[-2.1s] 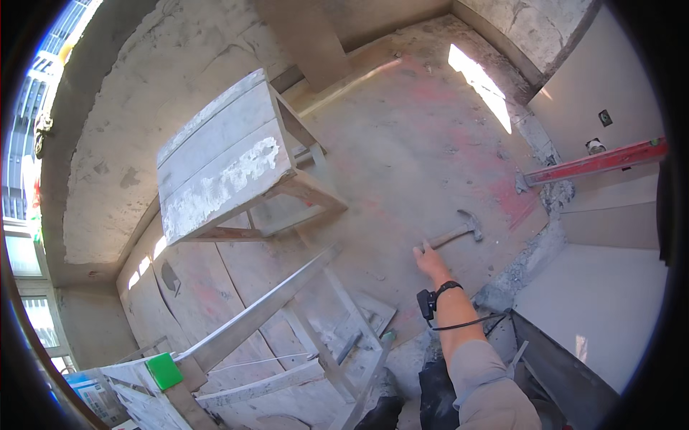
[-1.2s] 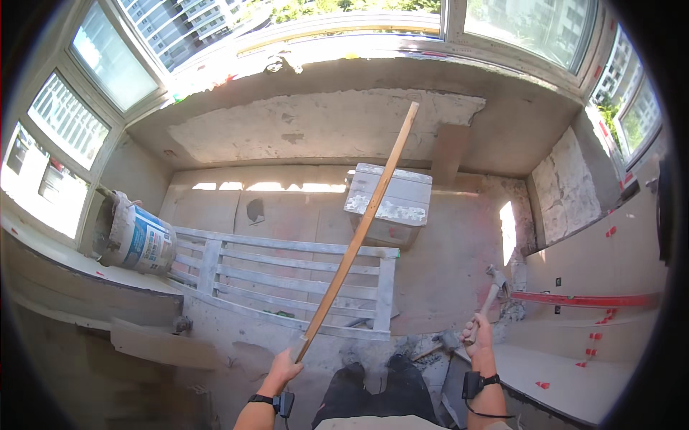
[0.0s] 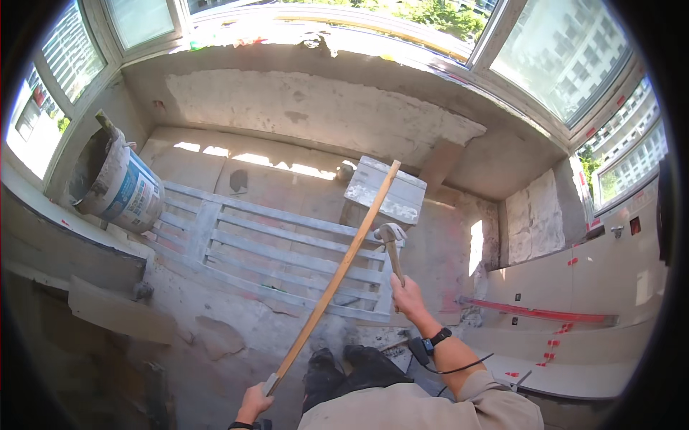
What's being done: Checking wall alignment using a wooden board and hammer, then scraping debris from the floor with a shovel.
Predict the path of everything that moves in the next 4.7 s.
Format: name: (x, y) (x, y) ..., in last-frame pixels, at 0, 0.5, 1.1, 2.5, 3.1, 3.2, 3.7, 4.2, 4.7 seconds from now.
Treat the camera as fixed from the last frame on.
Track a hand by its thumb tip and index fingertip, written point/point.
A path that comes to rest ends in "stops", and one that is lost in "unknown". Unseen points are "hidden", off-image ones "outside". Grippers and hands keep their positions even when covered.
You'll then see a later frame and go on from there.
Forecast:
claw hammer: (394, 261) (389, 255) (374, 266) (388, 265) (412, 249) (418, 248) (458, 241) (463, 265) (451, 263)
long light-brown wooden board: (340, 274) (341, 275) (340, 276) (355, 274) (365, 291) (366, 293) (341, 309) (274, 304) (260, 312)
shorter grey wooden stick: (269, 384) (264, 386) (265, 388) (255, 382) (295, 296) (257, 300) (235, 409) (244, 370) (251, 344)
left hand: (273, 395)/(268, 384) (266, 396)/(262, 386) (267, 398)/(263, 386) (329, 321)/(322, 310) (298, 310)/(297, 300) (262, 314)/(262, 304) (256, 376)/(249, 363) (207, 336)/(207, 336) (188, 317)/(188, 323)
right hand: (392, 274)/(395, 284) (384, 270)/(387, 276) (370, 279)/(378, 286) (376, 291)/(383, 294) (386, 259)/(391, 256) (393, 256)/(398, 253) (437, 243)/(440, 242) (442, 259)/(440, 262) (430, 261)/(426, 261)

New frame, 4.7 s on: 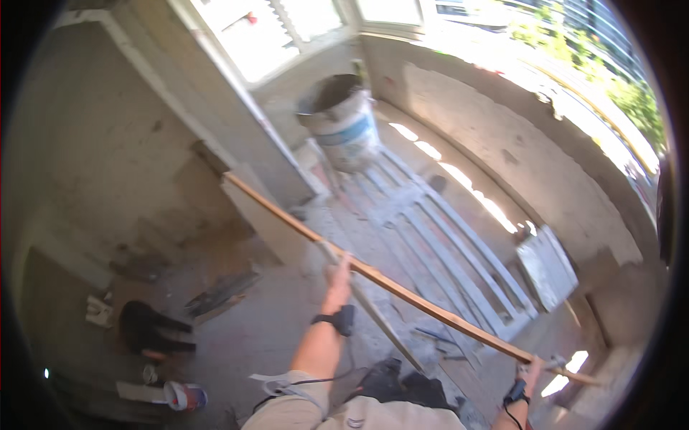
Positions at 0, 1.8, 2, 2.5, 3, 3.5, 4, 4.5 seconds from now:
claw hammer: (546, 364) (457, 301) (459, 299) (453, 292) (308, 214) (307, 212) (303, 207) (304, 203)
long light-brown wooden board: (398, 290) (389, 285) (374, 275) (354, 260) (338, 248) (331, 242) (323, 240) (324, 239)
shorter grey wooden stick: (369, 306) (343, 279) (317, 270) (290, 240) (261, 213) (261, 218) (256, 213) (256, 213)
left hand: (344, 252)/(336, 257) (350, 262)/(351, 266) (311, 247)/(311, 250) (319, 234)/(321, 240) (327, 233)/(326, 238) (325, 233)/(325, 236) (321, 232)/(322, 235) (320, 232)/(320, 235)
right hand: (534, 351)/(532, 350) (450, 321)/(461, 316) (453, 318)/(462, 314) (445, 307)/(454, 309) (311, 220)/(318, 216) (315, 211)/(316, 206) (308, 206)/(309, 201) (306, 208)/(306, 203)

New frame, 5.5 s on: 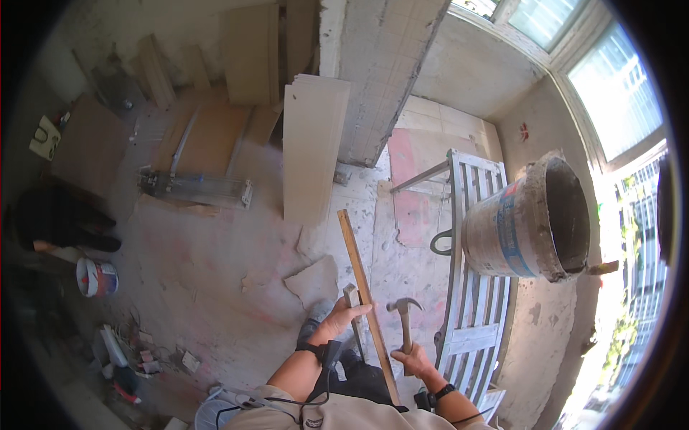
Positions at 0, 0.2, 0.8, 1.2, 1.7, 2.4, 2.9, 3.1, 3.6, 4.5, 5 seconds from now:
claw hammer: (405, 326) (401, 347) (546, 362) hidden hidden hidden hidden hidden outside outside outside
long light-brown wooden board: (369, 312) (364, 318) (502, 287) hidden hidden hidden outside outside (377, 405) (370, 403) (371, 402)
shorter grey wooden stick: (355, 322) (350, 318) (382, 293) (426, 306) (419, 302) (399, 310) stops
left hand: (369, 304)/(372, 300) (362, 306)/(366, 297) (433, 260)/(426, 251) (421, 309)/(427, 295) (415, 310)/(420, 293) outside (344, 426)/(357, 417) (299, 406)/(303, 393) (240, 353)/(244, 341) (227, 333)/(231, 329) (230, 336)/(233, 329)
right hand: (392, 351)/(400, 352) (384, 365)/(389, 370) (495, 412)/(508, 405) unknown

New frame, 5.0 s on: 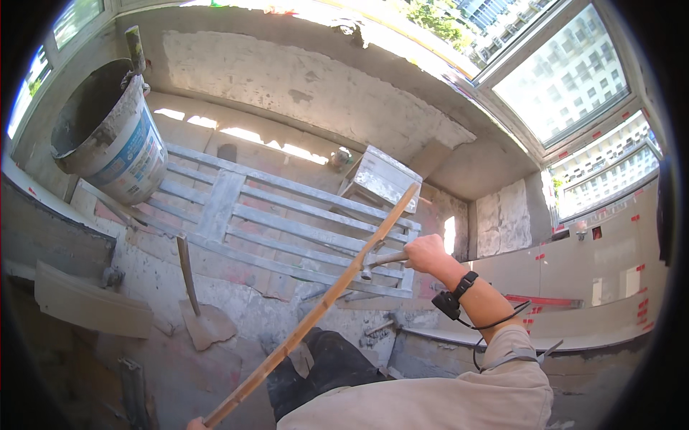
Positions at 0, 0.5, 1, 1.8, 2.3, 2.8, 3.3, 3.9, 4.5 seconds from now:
claw hammer: (388, 259) (385, 253) (378, 261) (389, 255) (383, 257) (388, 254) (393, 247) (377, 242) (386, 237)
long light-brown wooden board: (320, 309) (316, 320) (315, 320) (326, 318) (326, 319) (323, 313) (325, 303) (318, 297) (324, 295)
left hand: (209, 427)/(206, 422) (219, 425)/(218, 419) (219, 424)/(215, 420) (219, 429)/(217, 425) outside/(229, 427) (234, 427)/(233, 420) outside/(229, 425) (222, 428)/(223, 422) (228, 427)/(227, 422)
right hand: (415, 258)/(417, 256) (406, 258)/(405, 250) (405, 258)/(401, 245) (412, 252)/(410, 242) (405, 262)/(404, 255) (404, 263)/(408, 251) (412, 231)/(417, 232) (397, 209)/(393, 219) (414, 188)/(410, 194)

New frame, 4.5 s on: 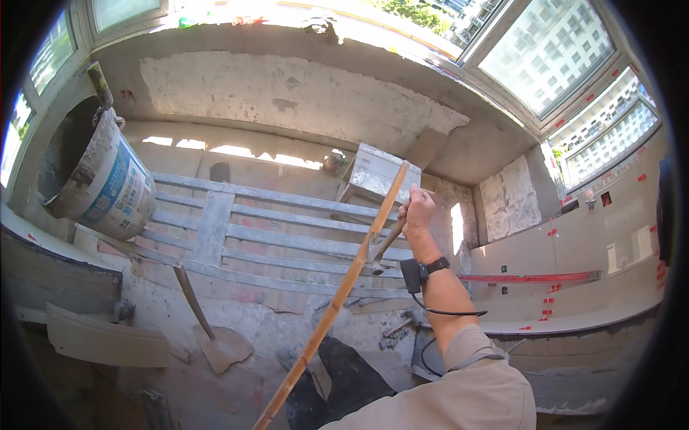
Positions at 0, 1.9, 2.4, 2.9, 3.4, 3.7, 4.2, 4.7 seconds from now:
claw hammer: (390, 239) (435, 281) (482, 293) (456, 285) (408, 314) (363, 340) (292, 357) (108, 403)
long light-brown wooden board: (336, 304) (326, 309) (302, 297) (297, 287) (291, 296) (258, 319) (192, 360) (181, 350)
left hand: outside (269, 413)/(263, 407) (297, 313)/(287, 304) (290, 297)/(285, 287) (338, 312)/(342, 299) (253, 351)/(233, 330) (168, 416)/(160, 407) (158, 388)/(158, 382)
right hand: (413, 183)/(409, 190) (475, 273)/(470, 283) (530, 283)/(525, 291) (499, 263)/(497, 275) (453, 274)/(459, 284) (345, 313)/(356, 307) (292, 305)/(297, 307) (84, 381)/(89, 383)

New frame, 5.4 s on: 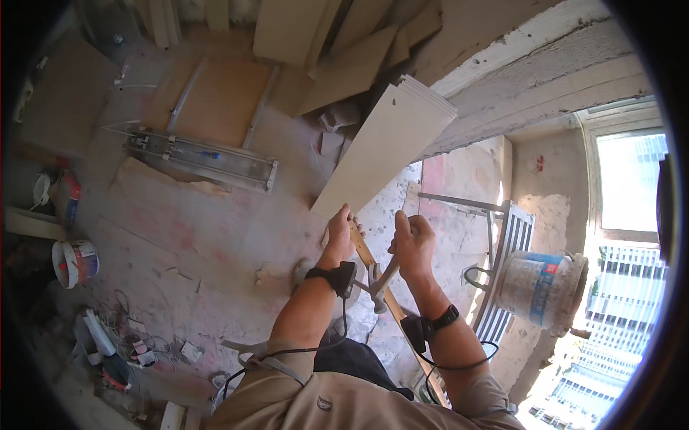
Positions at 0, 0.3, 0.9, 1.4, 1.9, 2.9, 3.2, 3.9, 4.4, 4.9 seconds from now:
claw hammer: (388, 274) (389, 274) (393, 266) (409, 297) (395, 278) (403, 271) (408, 276) (385, 288) (373, 286) (370, 310)
long light-brown wooden board: (394, 309) (393, 304) (392, 303) (382, 290) (386, 291) (389, 298) (393, 306) (386, 313) (379, 312) (369, 312)
left hand: (346, 200)/(350, 213) (346, 202)/(349, 214) (345, 204)/(348, 215) (337, 201)/(342, 213) (341, 201)/(344, 212) (341, 206)/(345, 219) (331, 211)/(336, 223) (321, 213)/(329, 225) (317, 216)/(324, 228) (309, 221)/(320, 234)
right hand: (398, 212)/(398, 228) (398, 219)/(398, 234) (411, 209)/(410, 228) (419, 291)/(420, 300) (420, 229)/(414, 247) (438, 225)/(434, 244) (419, 250)/(423, 269) (395, 232)/(394, 252) (403, 229)/(397, 249) (395, 277)/(391, 295)

